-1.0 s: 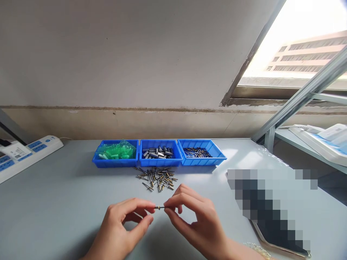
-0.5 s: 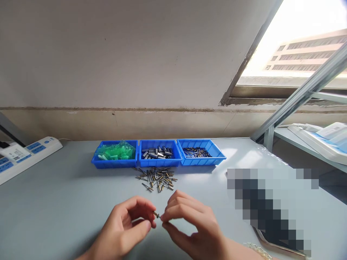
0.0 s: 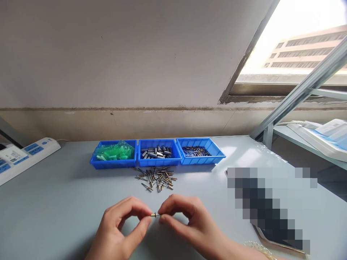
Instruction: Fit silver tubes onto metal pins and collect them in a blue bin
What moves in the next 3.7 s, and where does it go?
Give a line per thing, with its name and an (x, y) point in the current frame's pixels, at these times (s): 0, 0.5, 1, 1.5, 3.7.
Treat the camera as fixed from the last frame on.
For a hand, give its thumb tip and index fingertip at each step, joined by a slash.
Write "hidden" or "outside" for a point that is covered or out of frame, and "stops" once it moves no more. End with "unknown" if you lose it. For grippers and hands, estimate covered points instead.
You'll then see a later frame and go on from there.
left hand: (148, 216)/(151, 222) (150, 220)/(154, 217) (140, 213)/(152, 203) (141, 207)/(146, 202) (143, 204)/(148, 200)
right hand: (159, 218)/(159, 221) (160, 215)/(159, 223) (191, 152)/(187, 145) (286, 214)/(283, 196) (195, 205)/(195, 167)

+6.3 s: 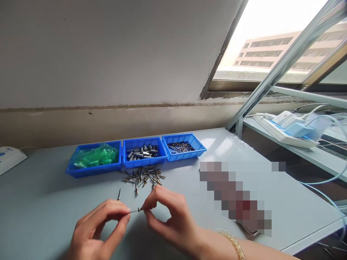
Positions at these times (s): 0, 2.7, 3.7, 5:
metal pin with silver tube: hidden hidden (140, 215) (137, 231)
left hand: (127, 218)/(129, 219) (118, 208)/(126, 198) (133, 217)/(137, 220) (136, 223)/(142, 234)
right hand: (148, 210)/(143, 216) (176, 151)/(172, 145) (148, 221)/(143, 224) (135, 233)/(136, 238)

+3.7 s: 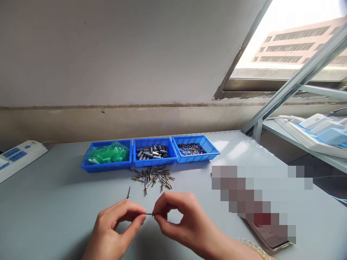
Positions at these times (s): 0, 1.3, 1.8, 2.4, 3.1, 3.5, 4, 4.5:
metal pin with silver tube: (150, 214) (148, 229) (152, 216) hidden hidden hidden hidden hidden
metal pin with silver tube: hidden hidden hidden hidden (167, 180) (168, 174) (150, 210) hidden
left hand: (143, 215)/(147, 219) (147, 221)/(152, 233) unknown
right hand: (159, 220)/(154, 223) (148, 231)/(148, 236) (147, 216)/(149, 216) (189, 163)/(180, 165) (172, 181)/(173, 188) (172, 176)/(172, 181) (162, 211)/(160, 218) (150, 227)/(148, 240)

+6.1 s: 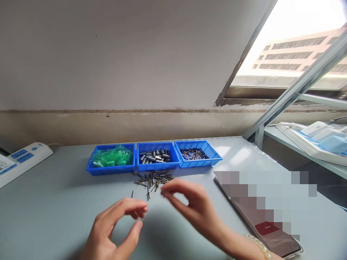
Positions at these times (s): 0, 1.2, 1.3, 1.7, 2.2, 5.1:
metal pin with silver tube: (132, 195) (148, 215) (149, 216) (147, 216) (146, 215) hidden
right hand: (165, 193)/(162, 193) (153, 213)/(148, 216) (154, 216)/(148, 220) (151, 229)/(149, 241) (148, 220)/(150, 222) unknown

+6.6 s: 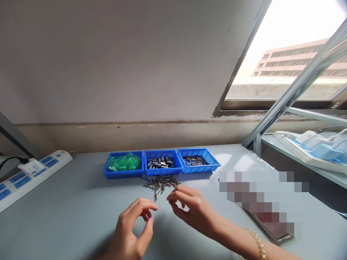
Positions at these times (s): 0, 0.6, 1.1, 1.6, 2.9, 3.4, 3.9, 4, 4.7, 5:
metal pin with silver tube: (170, 201) (164, 206) (158, 212) hidden hidden hidden hidden hidden hidden hidden
metal pin with silver tube: hidden (179, 185) (179, 185) (179, 185) (181, 187) (159, 212) (161, 213) (160, 211) (161, 223) (161, 215)
left hand: (150, 217)/(158, 213) (175, 236)/(166, 234) (154, 214)/(154, 217) (168, 229)/(165, 225) (148, 210)/(154, 208) (158, 212)/(158, 215) (161, 219)/(159, 220) (157, 215)/(157, 217) (164, 221)/(163, 223) (158, 220)/(163, 214)
right hand: (171, 199)/(168, 206) (154, 229)/(150, 236) (159, 215)/(160, 216) (159, 222)/(158, 226) (186, 186)/(185, 191) (167, 211)/(164, 216) (162, 214)/(163, 218) (161, 213)/(163, 216) (161, 220)/(161, 224) (156, 216)/(158, 218)

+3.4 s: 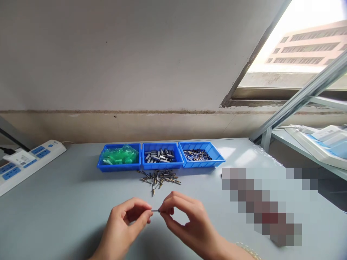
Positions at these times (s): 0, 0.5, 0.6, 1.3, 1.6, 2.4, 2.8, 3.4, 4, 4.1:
metal pin with silver tube: (156, 211) (157, 212) (157, 211) (156, 224) (158, 215) hidden hidden hidden hidden hidden
metal pin with silver tube: hidden hidden hidden hidden hidden (175, 180) (172, 177) (164, 191) (152, 210) (153, 206)
left hand: (154, 212)/(154, 214) (157, 220)/(155, 221) (153, 217)/(153, 218) (160, 223)/(159, 224) (153, 223)/(159, 216) (145, 212)/(151, 211) (146, 207)/(148, 204) (169, 242)/(161, 242) (148, 209)/(146, 213) (149, 208)/(146, 210)
right hand: (164, 211)/(160, 218) (158, 215)/(160, 219) (157, 214)/(160, 216) (157, 223)/(157, 227) (152, 217)/(154, 217) (179, 181)/(179, 187) (176, 179)/(176, 185) (149, 233)/(150, 238) (152, 216)/(155, 215) (155, 209)/(156, 211)

